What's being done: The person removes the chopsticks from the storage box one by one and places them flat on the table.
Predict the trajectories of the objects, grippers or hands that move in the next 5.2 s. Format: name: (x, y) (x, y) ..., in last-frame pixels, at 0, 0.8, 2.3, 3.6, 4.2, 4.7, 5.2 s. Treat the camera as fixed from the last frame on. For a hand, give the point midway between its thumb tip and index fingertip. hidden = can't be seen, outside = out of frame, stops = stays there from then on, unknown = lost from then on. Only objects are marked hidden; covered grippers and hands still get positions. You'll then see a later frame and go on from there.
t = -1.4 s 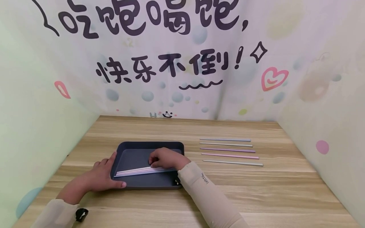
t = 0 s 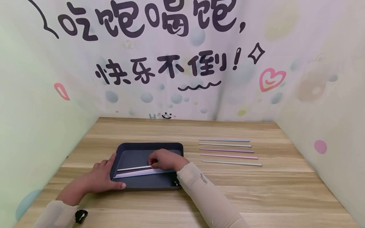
pale pinkish-white chopstick: (149, 167) (150, 164) (154, 153) (199, 154) (216, 158) (226, 162) (234, 167)
right hand: (151, 167) (151, 163) (158, 152) (199, 154) (215, 158) (225, 161) (233, 166)

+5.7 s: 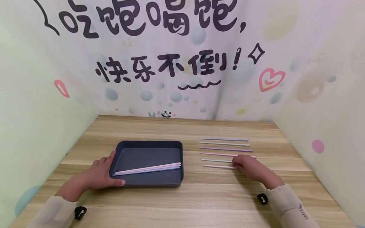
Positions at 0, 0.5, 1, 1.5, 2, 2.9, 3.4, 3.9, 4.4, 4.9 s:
right hand: (234, 167) (232, 167) (230, 166) (224, 163) (206, 155) (163, 149) (152, 148) (145, 161) (147, 166) (148, 165)

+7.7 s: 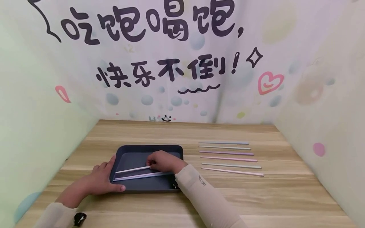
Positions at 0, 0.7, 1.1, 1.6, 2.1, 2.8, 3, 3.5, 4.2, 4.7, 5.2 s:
pale pinkish-white chopstick: (149, 167) (149, 167) (149, 166) (148, 165) (150, 160) (176, 152) (187, 153) (211, 158) (231, 171) (233, 177) (235, 177)
right hand: (149, 167) (149, 166) (149, 166) (149, 165) (152, 159) (177, 153) (187, 153) (210, 158) (230, 170) (231, 174) (233, 175)

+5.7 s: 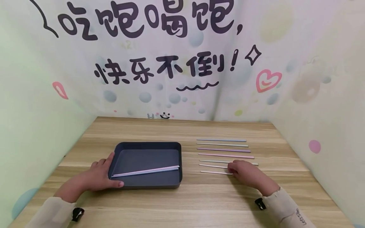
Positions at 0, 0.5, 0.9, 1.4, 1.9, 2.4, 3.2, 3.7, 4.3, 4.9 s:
right hand: (231, 172) (220, 163) (199, 155) (178, 150) (160, 150) (146, 157) (143, 169) stops

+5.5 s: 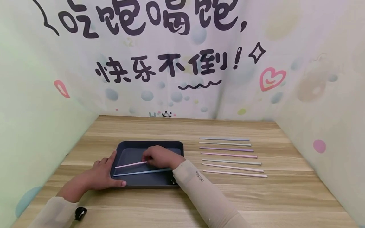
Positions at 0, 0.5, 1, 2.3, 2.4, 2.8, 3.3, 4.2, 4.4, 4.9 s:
pink chopstick: (148, 161) (147, 156) (154, 156) (216, 160) (218, 160) (232, 166) (236, 176) (238, 180) stops
right hand: (145, 162) (146, 156) (154, 155) (213, 158) (215, 159) (227, 165) (232, 175) (233, 179) stops

